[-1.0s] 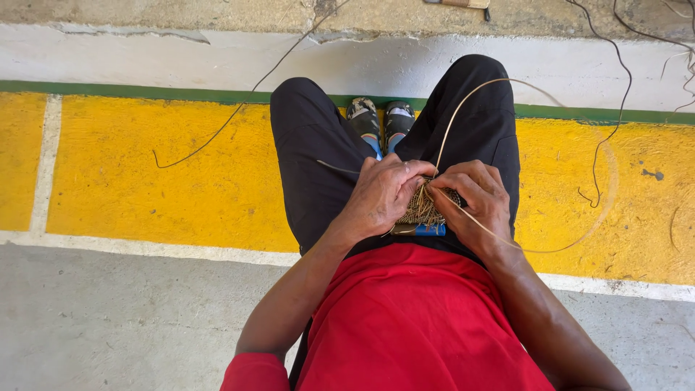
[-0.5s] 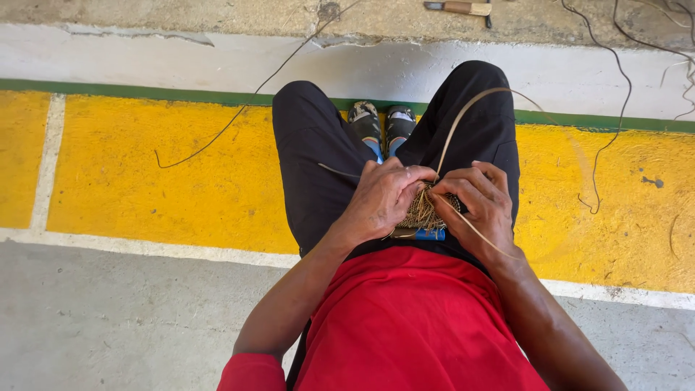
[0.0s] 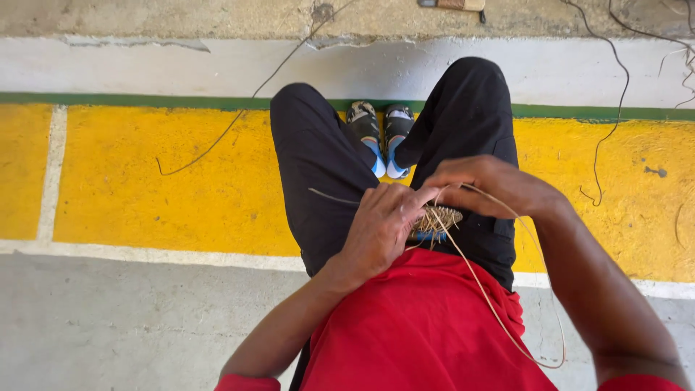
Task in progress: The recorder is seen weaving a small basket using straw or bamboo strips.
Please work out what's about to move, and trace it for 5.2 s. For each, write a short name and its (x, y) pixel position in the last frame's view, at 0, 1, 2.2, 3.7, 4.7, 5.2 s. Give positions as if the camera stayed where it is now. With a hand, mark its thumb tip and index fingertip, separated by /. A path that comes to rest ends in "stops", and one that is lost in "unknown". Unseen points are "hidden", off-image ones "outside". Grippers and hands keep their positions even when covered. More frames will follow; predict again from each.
small woven basket: (430, 219) (426, 232) (429, 221) (429, 217) (422, 205) (415, 196)
long pale weaving strip: (543, 364) (465, 266) (473, 332) (482, 126) (442, 120) (477, 234)
left hand: (416, 215)/(434, 192) (428, 220)/(424, 211) (415, 213)/(440, 207) (422, 199)/(436, 196) (420, 173)/(424, 171) (410, 174)/(403, 166)
right hand: (445, 189)/(435, 182) (455, 175)/(449, 175) (439, 199)/(432, 199) (440, 151)/(455, 169) (566, 158)/(471, 161) (457, 201)/(469, 174)

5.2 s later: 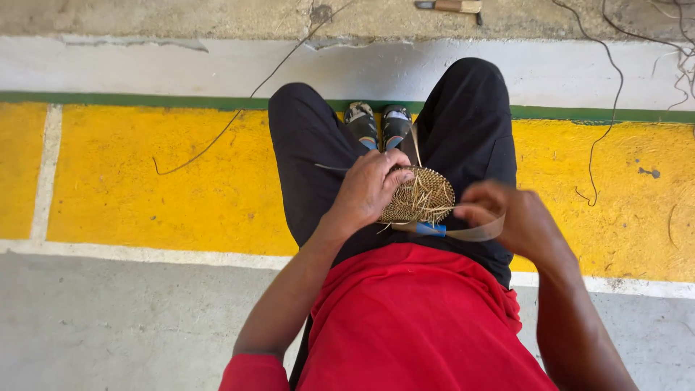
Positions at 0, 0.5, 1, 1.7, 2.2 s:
long pale weaving strip: (478, 234) (508, 109) (486, 126) (480, 151) (490, 131)
blue-handled awl: (420, 228) (423, 252) (456, 218) (448, 217) (455, 205)
left hand: (413, 174)/(406, 167) (411, 177)/(404, 165) (421, 191)/(416, 179) (422, 199)/(418, 189) (409, 193)/(395, 176)
right hand: (459, 202)/(470, 176) (424, 259)/(427, 237) (446, 224)/(449, 200) (447, 216)/(430, 205) (446, 212)/(439, 190)

